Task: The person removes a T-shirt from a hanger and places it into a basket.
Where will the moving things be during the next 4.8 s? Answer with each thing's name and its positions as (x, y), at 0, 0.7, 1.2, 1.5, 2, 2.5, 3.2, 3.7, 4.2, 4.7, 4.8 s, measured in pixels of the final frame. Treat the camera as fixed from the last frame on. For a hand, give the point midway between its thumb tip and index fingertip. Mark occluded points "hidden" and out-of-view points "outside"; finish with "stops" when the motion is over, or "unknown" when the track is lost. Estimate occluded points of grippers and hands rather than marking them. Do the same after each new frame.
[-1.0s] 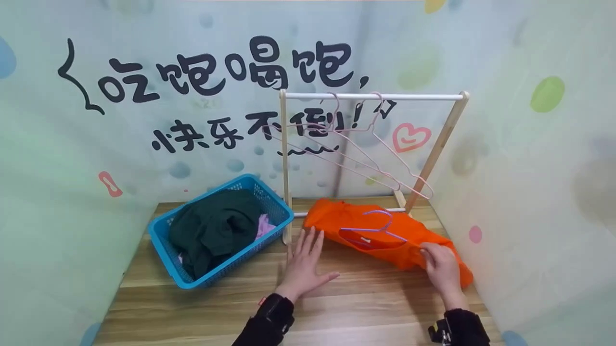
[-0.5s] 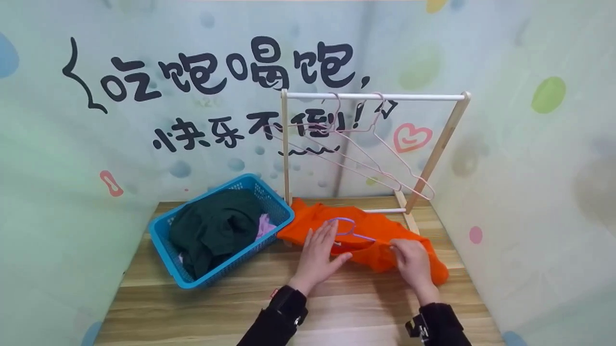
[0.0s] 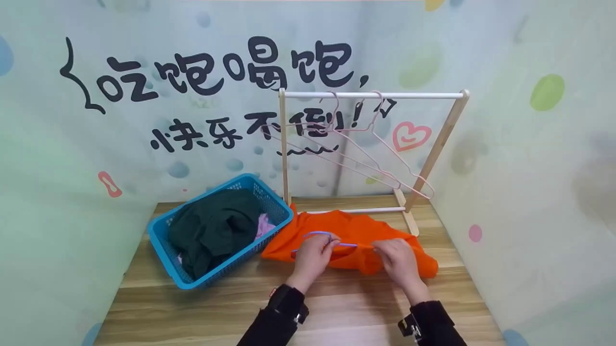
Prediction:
orange T-shirt: (351, 242) (353, 244) (353, 250) (355, 255) (353, 255) (352, 260) (354, 263) (337, 263) stops
purple wire hanger: (337, 243) (320, 234) (322, 238) (324, 242) (327, 241) (341, 241) (375, 212) (377, 174) (351, 152) (331, 143) (328, 142)
left hand: (338, 235) (307, 223) (309, 227) (317, 228) (315, 230) (303, 235) (280, 239) (262, 230) (273, 239) (288, 240) (293, 240)
right hand: (372, 240) (407, 229) (383, 229) (371, 235) (374, 240) (394, 239) (434, 229) (432, 204) (405, 181) (378, 165) (373, 163)

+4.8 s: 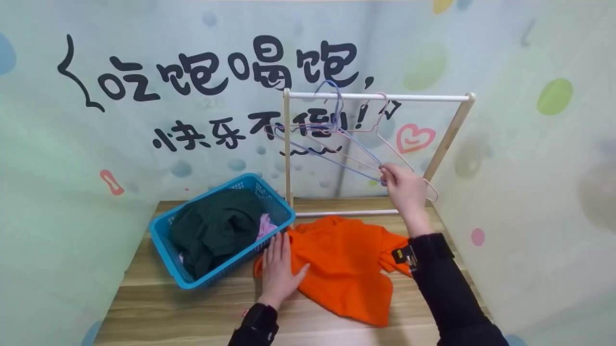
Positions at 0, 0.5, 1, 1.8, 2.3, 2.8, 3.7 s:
orange T-shirt: (339, 265) (339, 265) (337, 267) (338, 271) (337, 272) (328, 261) (238, 198)
purple wire hanger: (333, 142) (323, 149) stops
left hand: (297, 242) (316, 251) (324, 260) (316, 274) (303, 269) (280, 232) (193, 149)
right hand: (379, 163) (367, 170) (370, 194) (370, 236) (376, 250) (385, 249) (385, 250)

